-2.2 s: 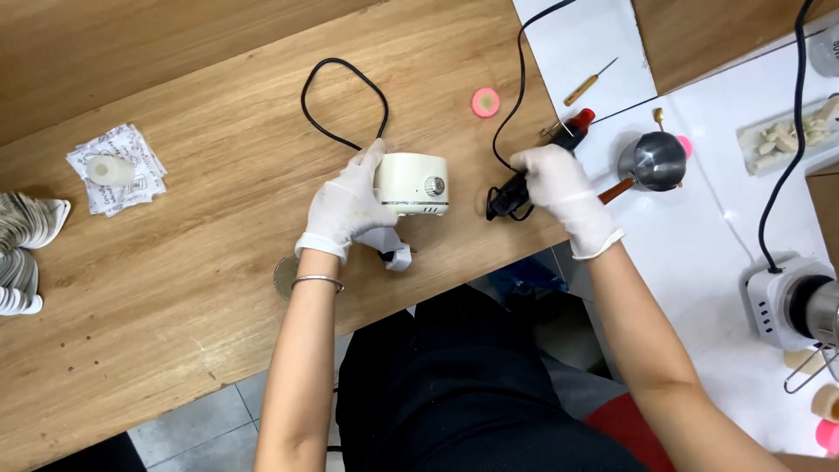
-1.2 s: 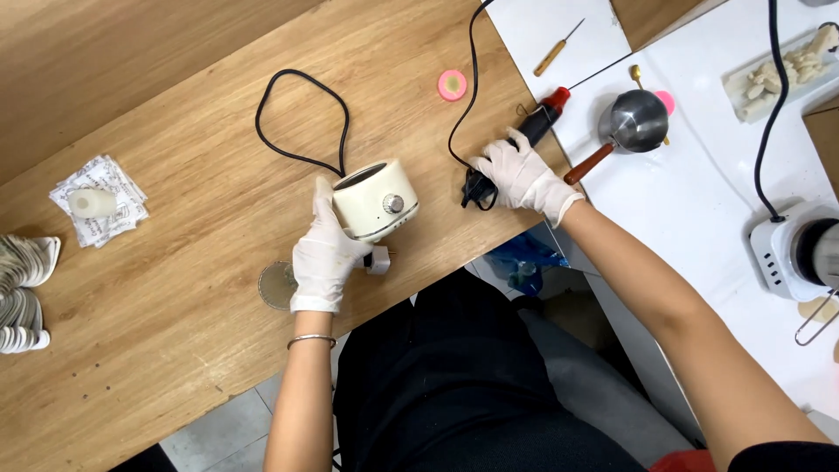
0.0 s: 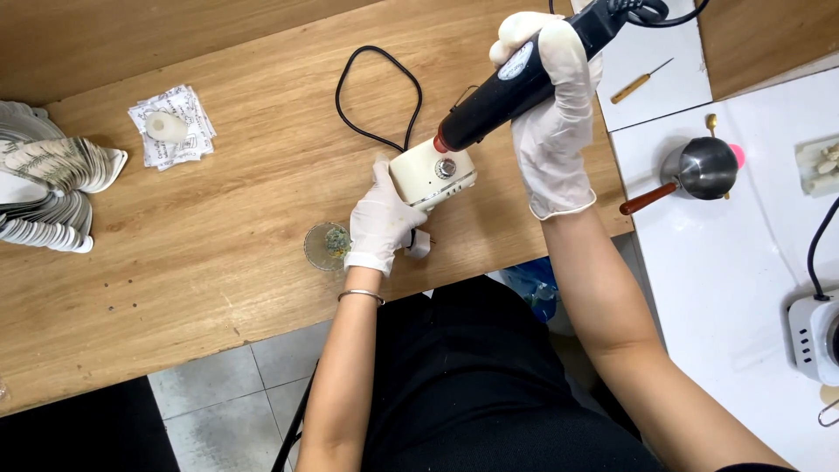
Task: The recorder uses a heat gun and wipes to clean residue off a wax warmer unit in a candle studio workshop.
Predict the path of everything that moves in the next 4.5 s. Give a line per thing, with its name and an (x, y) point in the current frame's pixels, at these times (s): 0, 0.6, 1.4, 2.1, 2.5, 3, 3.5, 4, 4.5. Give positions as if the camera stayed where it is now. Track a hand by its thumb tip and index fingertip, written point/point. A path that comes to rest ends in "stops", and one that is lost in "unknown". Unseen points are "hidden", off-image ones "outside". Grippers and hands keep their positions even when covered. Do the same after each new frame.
cream wax warmer with dial and cord: (433, 174) (430, 174) (427, 173) (426, 175) (425, 175) (425, 169) (421, 162) stops
black heat gun with red nozzle: (522, 81) (488, 80) (498, 74) (497, 80) (497, 82) (511, 87) (546, 109) (554, 120) (551, 119)
right hand: (555, 42)/(526, 42) (505, 41)/(494, 22) (532, 10)/(516, 15) (535, 9)/(507, 26) (537, 16)/(508, 29) (553, 31)/(511, 53) (607, 77)/(577, 47) (611, 89)/(585, 62) (607, 89)/(579, 64)

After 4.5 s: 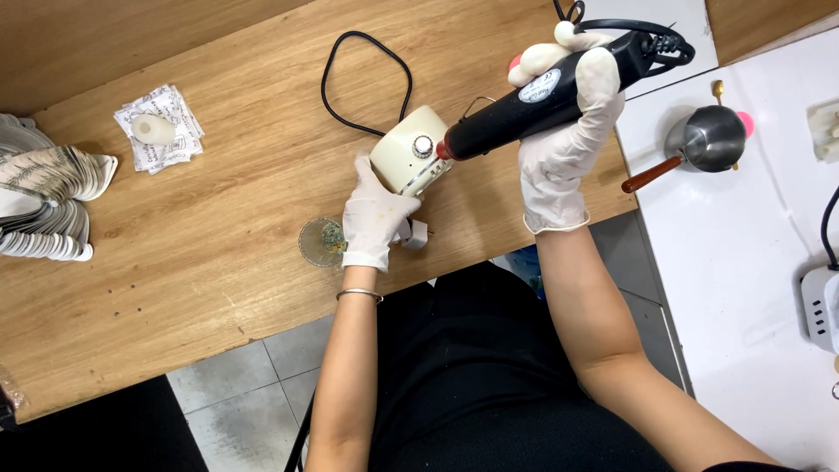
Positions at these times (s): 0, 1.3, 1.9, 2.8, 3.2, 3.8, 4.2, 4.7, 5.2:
cream wax warmer with dial and cord: (413, 152) (419, 173) (417, 167) (414, 160) (424, 166) (425, 162) stops
black heat gun with red nozzle: (543, 101) (492, 66) (513, 61) (515, 74) (485, 69) (456, 66) (426, 76) (439, 66) (500, 73)
right hand: (601, 66)/(571, 39) (542, 3)/(512, 4) outside/(543, 9) (584, 8)/(547, 18) (527, 4)/(493, 18) outside/(450, 8) (417, 26)/(404, 55) (429, 7)/(418, 26) outside/(493, 19)

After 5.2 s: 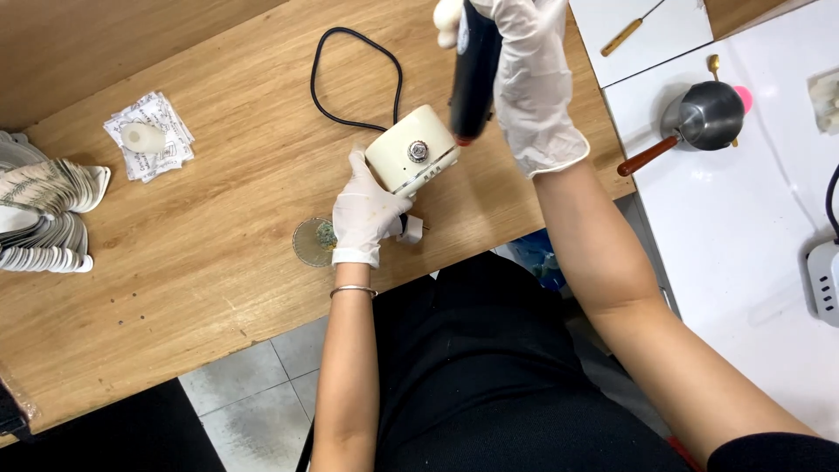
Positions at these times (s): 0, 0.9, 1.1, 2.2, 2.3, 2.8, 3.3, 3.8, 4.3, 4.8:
cream wax warmer with dial and cord: (412, 152) (410, 138) (413, 133) (411, 162) (413, 164) (427, 172) (429, 169) (410, 166) (393, 161) (395, 170)
black heat gun with red nozzle: (477, 59) (525, 123) stops
white tissue wipe: hidden (400, 224) (409, 223) (412, 147) (426, 148) (464, 165) (481, 177) (435, 144) (389, 91) (428, 155)
left hand: (414, 198)/(356, 144) (415, 186)/(364, 153) (417, 184)/(364, 148) (432, 190)/(394, 150) (428, 195)/(392, 146) (427, 208)/(378, 140) (425, 202)/(379, 137) (417, 196)/(368, 131) (405, 199)/(362, 164) (408, 198)/(362, 156)
right hand: outside/(463, 3) (454, 178)/(467, 179) (401, 220)/(401, 223) (425, 173)/(425, 150) (431, 168)/(435, 149) (445, 171)/(459, 135) (470, 178)/(466, 147) (429, 152)/(448, 128) (388, 106)/(405, 118) (424, 173)/(437, 133)

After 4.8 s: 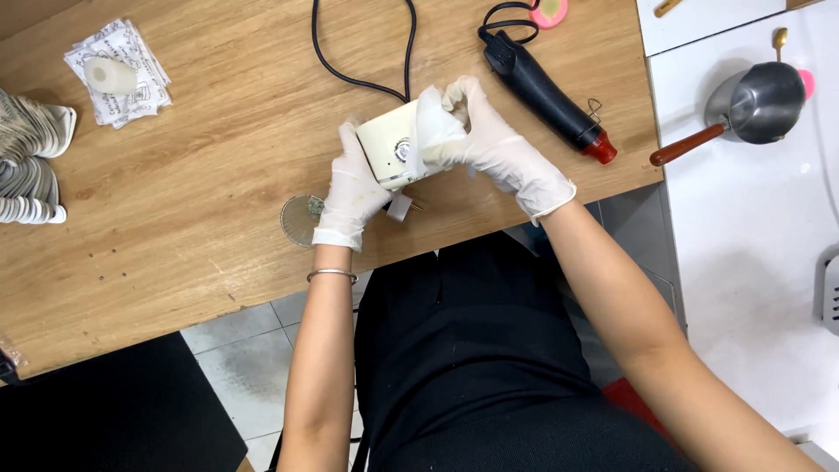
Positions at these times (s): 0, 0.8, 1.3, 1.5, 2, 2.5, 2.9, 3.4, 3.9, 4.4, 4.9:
cream wax warmer with dial and cord: (396, 143) (391, 136) (394, 139) (382, 117) (398, 131) (378, 148) (378, 143) (374, 142) stops
black heat gun with red nozzle: (548, 96) (548, 96) (548, 96) (548, 96) (533, 84) (522, 69) (460, 34) (470, 34) (463, 31) (461, 32) (473, 51)
white tissue wipe: (434, 128) (418, 70) (415, 108) (380, 139) (460, 175) stops
left hand: (408, 175)/(359, 124) (416, 164)/(350, 113) (415, 160)/(341, 101) (406, 149)/(329, 102) (413, 133)/(341, 96) (364, 161)/(308, 122) (404, 182)/(318, 114) (394, 180)/(310, 118) (391, 184)/(286, 132) stops
right hand: (428, 156)/(447, 108) (420, 87)/(427, 109) (430, 136)/(429, 100) (404, 148)/(391, 101) (533, 80)/(544, 96) (495, 0)/outside outside outside outside outside (524, 10)/outside

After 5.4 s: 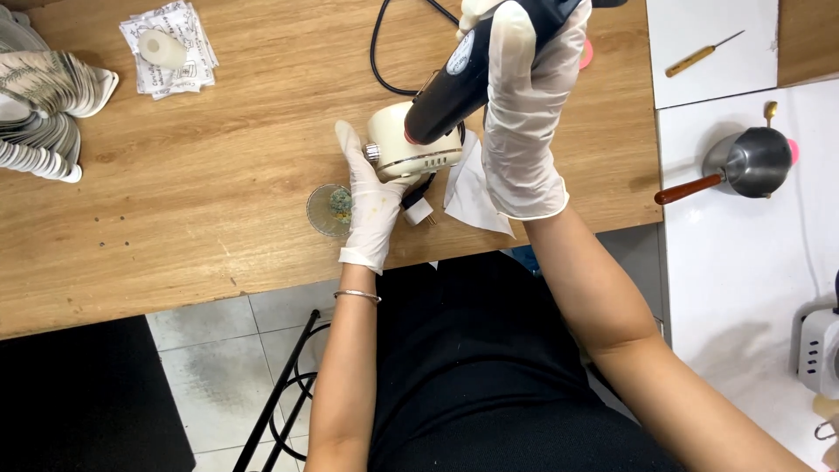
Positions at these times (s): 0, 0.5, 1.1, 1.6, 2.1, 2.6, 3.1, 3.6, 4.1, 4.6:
black heat gun with red nozzle: (472, 66) (472, 70) (420, 82) (387, 77) (404, 54) (464, 45) (490, 69) (446, 84) (451, 70) (559, 128)
left hand: (412, 176)/(344, 121) (432, 175)/(347, 119) (431, 175)/(342, 123) (428, 176)/(345, 125) (428, 174)/(345, 124) (421, 179)/(346, 128) (425, 176)/(346, 126) (425, 176)/(345, 125) (423, 179)/(347, 126) (439, 177)/(352, 119)
right hand: (508, 19)/outside (525, 11)/outside (429, 23)/(443, 14) (376, 8)/(384, 30) outside/(405, 1) outside/(479, 14) outside/(537, 18) (467, 6)/(467, 13) outside/(473, 21) (518, 94)/(540, 87)

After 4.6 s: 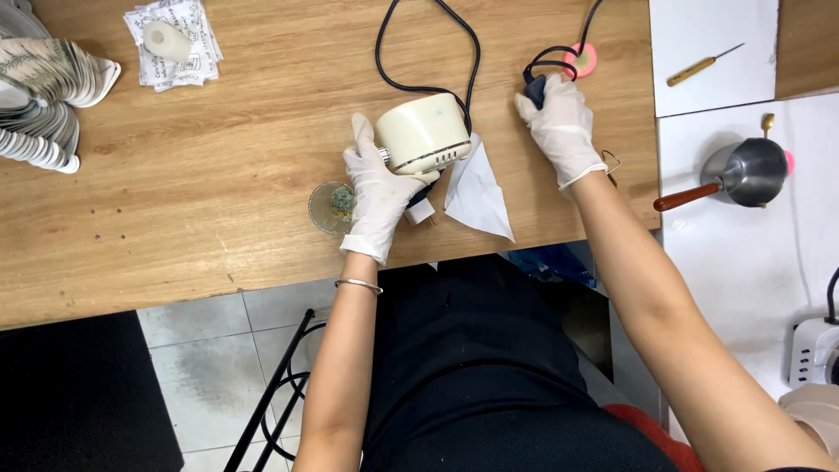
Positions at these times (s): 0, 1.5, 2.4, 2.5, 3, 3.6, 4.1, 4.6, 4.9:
cream wax warmer with dial and cord: (423, 134) (410, 141) (418, 113) (407, 116) (413, 114) (426, 121) (440, 103) (443, 99) (443, 115)
black heat gun with red nozzle: (557, 131) (591, 151) stops
white tissue wipe: (477, 194) (409, 100) (443, 71) (415, 73) (420, 64) (455, 88) (503, 139) (552, 156) (552, 156)
left hand: (438, 176)/(352, 115) (439, 160)/(371, 125) (449, 148)/(371, 114) (444, 148)/(375, 116) (443, 155)/(385, 134) (399, 115)/(401, 128) (443, 131)/(425, 117) (446, 137)/(419, 128) (410, 138)/(423, 121)
right hand: (517, 97)/(540, 90) (394, 122)/(404, 89) (456, 77)/(461, 62) (419, 118)/(432, 74) (430, 78)/(439, 54) (481, 69)/(462, 75) (518, 129)/(495, 149) (471, 33)/(495, 21) (440, 129)/(467, 53)

